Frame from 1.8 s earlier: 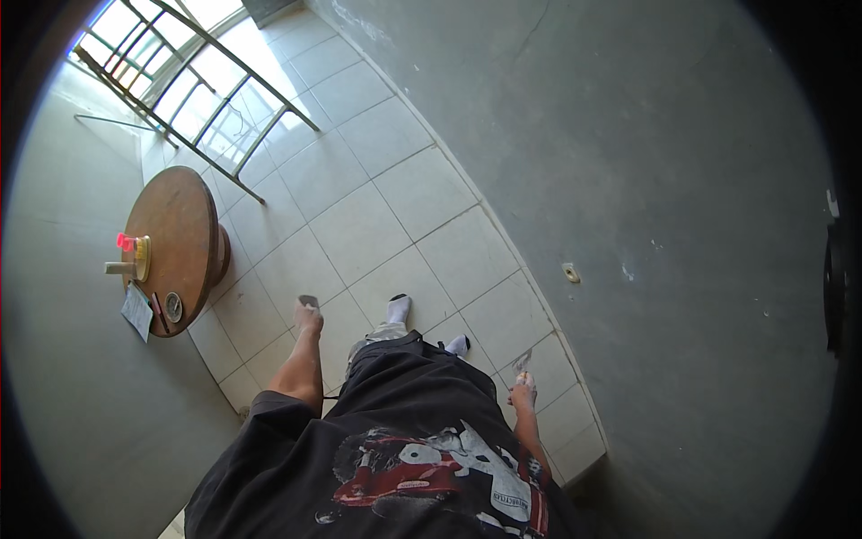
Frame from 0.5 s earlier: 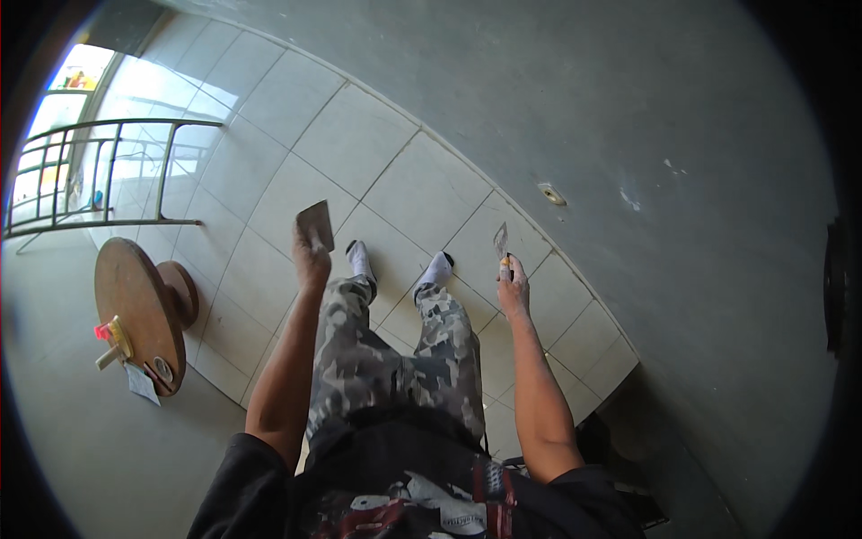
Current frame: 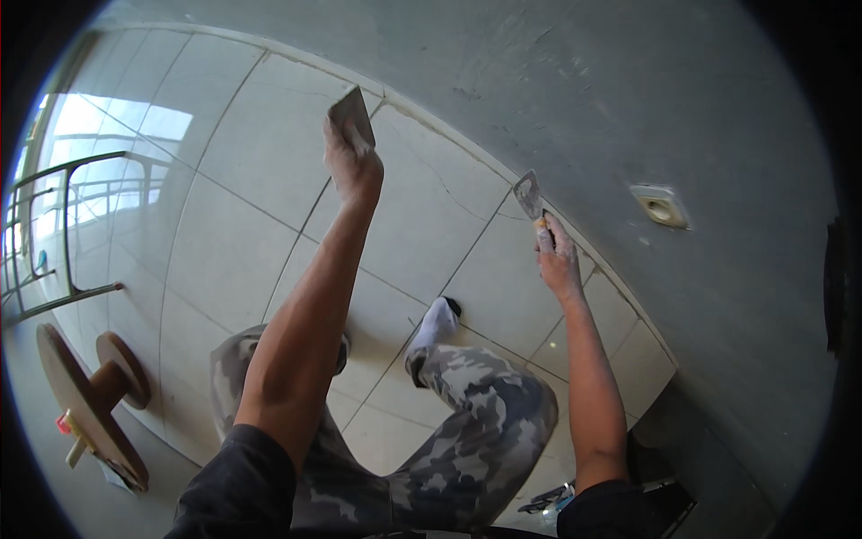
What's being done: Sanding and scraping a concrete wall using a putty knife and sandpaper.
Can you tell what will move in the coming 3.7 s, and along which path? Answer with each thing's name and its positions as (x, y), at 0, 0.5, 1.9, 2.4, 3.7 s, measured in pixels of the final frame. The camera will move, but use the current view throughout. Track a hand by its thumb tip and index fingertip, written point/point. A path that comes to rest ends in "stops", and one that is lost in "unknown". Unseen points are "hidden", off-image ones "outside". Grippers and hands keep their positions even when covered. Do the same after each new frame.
putty knife with yellow handle: (535, 209) (550, 183) (523, 158) (511, 154) (518, 157)
sandpaper sheet: (353, 117) (387, 59) (408, 68) (406, 72) (416, 75)
left hand: (349, 120)/(340, 104) (415, 60)/(405, 51) (433, 82)/(424, 59) (426, 87)/(420, 62) (433, 86)/(430, 63)
right hand: (541, 227)/(541, 218) (551, 197)/(548, 187) (528, 170)/(525, 161) (511, 167)/(511, 156) (520, 171)/(520, 160)

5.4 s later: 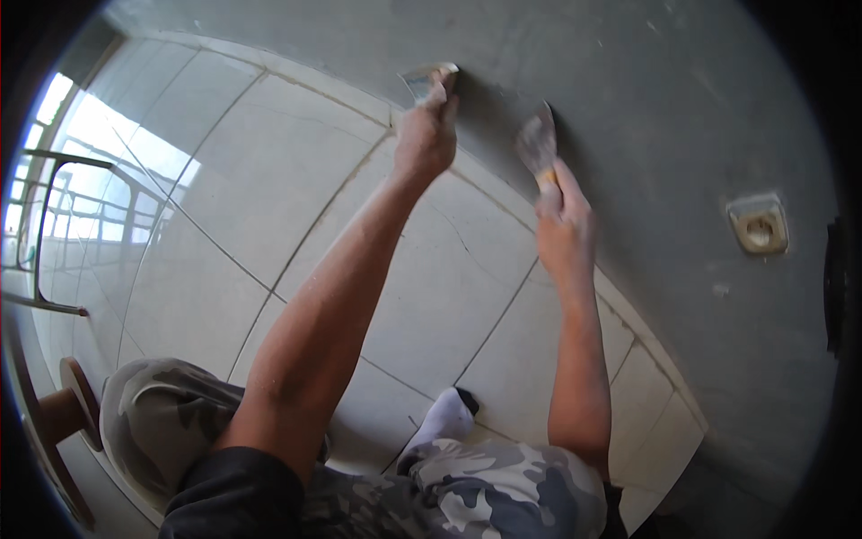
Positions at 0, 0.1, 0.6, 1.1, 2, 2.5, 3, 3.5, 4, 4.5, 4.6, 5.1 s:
putty knife with yellow handle: (543, 162) (546, 153) (559, 159) (555, 151) (587, 168) (626, 177) (618, 141) (548, 106) (518, 112) (579, 137) (573, 129) (569, 177)
left hand: (452, 94)/(445, 68) (458, 89)/(450, 64) (466, 97)/(458, 69) (467, 77)/(446, 44) unknown
right hand: (537, 162)/(536, 149) (552, 168)/(552, 156) (564, 170)/(564, 156) (569, 177)/(575, 157) (598, 198)/(592, 177) (641, 235)/(625, 167) (642, 200)/(617, 151) (572, 151)/(547, 116) (548, 155)/(520, 120) (582, 177)/(565, 142) (578, 171)/(562, 137) (579, 204)/(555, 167)

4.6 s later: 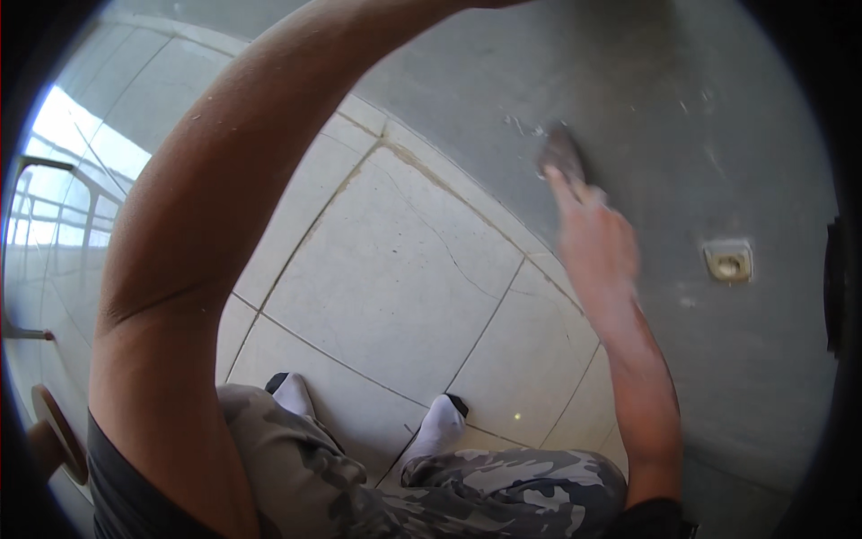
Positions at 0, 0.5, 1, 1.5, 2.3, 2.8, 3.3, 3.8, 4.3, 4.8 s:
putty knife with yellow handle: (567, 167) (567, 218) (577, 199) (610, 153) (575, 150) (568, 159) (563, 161) stops
sandpaper sheet: hidden hidden outside outside hidden hidden hidden hidden hidden (569, 3)
right hand: (569, 206)/(555, 173) (577, 244)/(553, 205) (606, 212)/(586, 178) (632, 172)/(634, 154) (585, 163)/(596, 151) (594, 170)/(605, 163) (581, 174)/(594, 168) (577, 177)/(590, 168) (584, 180)/(597, 171) (572, 175)/(585, 166)

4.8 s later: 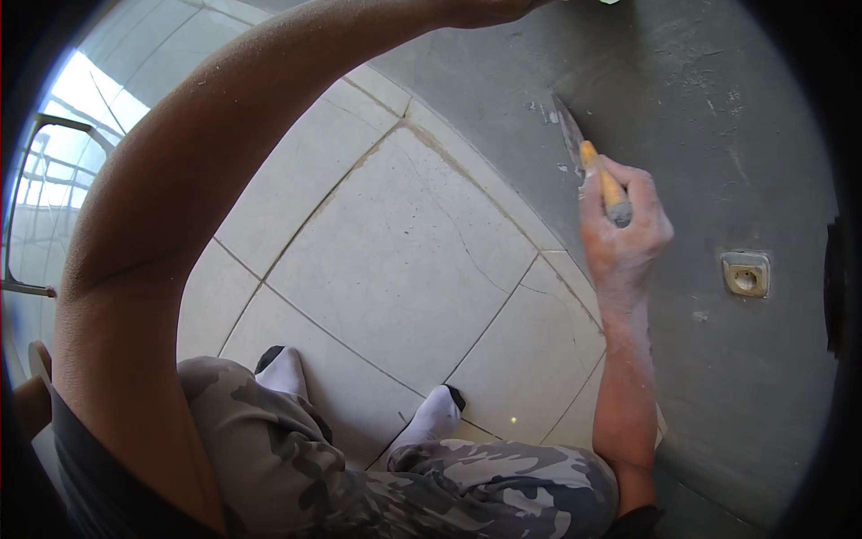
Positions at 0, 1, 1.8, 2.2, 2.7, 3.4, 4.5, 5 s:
putty knife with yellow handle: (587, 152) (588, 145) (572, 143) (605, 147) (606, 147) (563, 152) (568, 152) (664, 186)
sandpaper sheet: (609, 1) hidden hidden hidden hidden hidden (577, 15) outside
right hand: (600, 173)/(615, 164) (600, 170)/(614, 160) (594, 166)/(610, 155) (600, 165)/(615, 156) (599, 167)/(614, 159) (586, 168)/(599, 157) (584, 173)/(594, 165) (662, 216)/(683, 204)

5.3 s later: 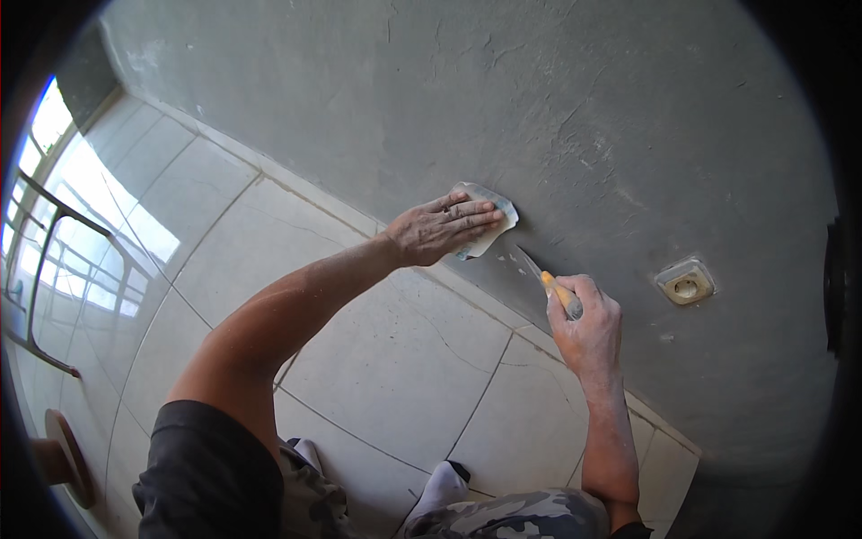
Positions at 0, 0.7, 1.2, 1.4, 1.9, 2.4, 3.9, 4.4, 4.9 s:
putty knife with yellow handle: (547, 279) (521, 254) (505, 231) (483, 255) (548, 246) (545, 302) (565, 319) (552, 310) (543, 298)
sandpaper sheet: (483, 220) (464, 133) (410, 61) (444, 127) (386, 107) hidden hidden hidden hidden
left hand: (461, 228)/(499, 217) (429, 159)/(473, 141) (403, 99)/(406, 47) (432, 163)/(446, 118) (392, 138)/(394, 91) (425, 92)/(425, 36) (407, 95)/(418, 42) (414, 97)/(411, 41) (415, 91)/(417, 39)
right hand: (554, 293)/(565, 282) (520, 273)/(531, 260) (506, 256)/(516, 244) (487, 270)/(494, 257) (556, 265)/(566, 250) (561, 324)/(572, 320) (558, 333)/(567, 337) (548, 322)/(555, 329) (540, 321)/(549, 328)

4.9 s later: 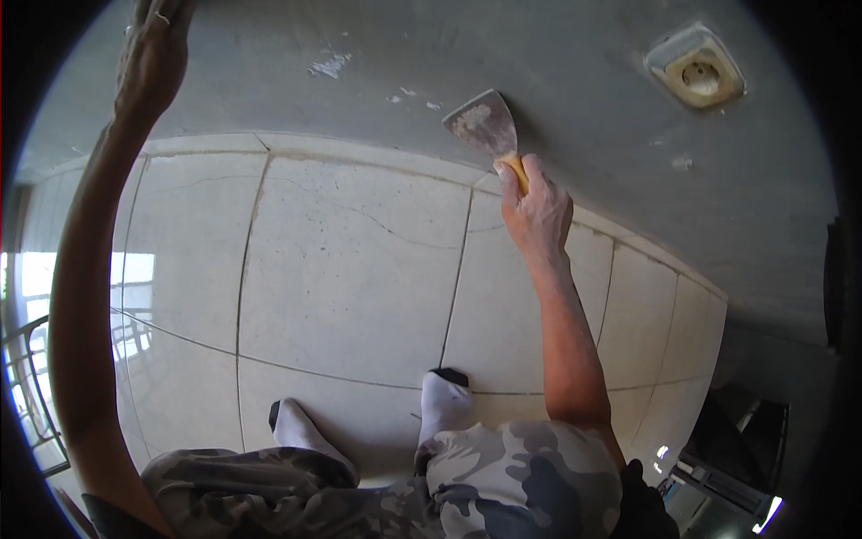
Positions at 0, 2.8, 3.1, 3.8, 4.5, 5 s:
putty knife with yellow handle: (498, 146) (490, 147) (483, 145) (503, 145) (471, 114) (526, 162)
right hand: (504, 175)/(521, 183) (492, 174)/(509, 185) (491, 171)/(506, 180) (496, 170)/(514, 147) (485, 156)/(499, 147) (525, 180)/(533, 175)

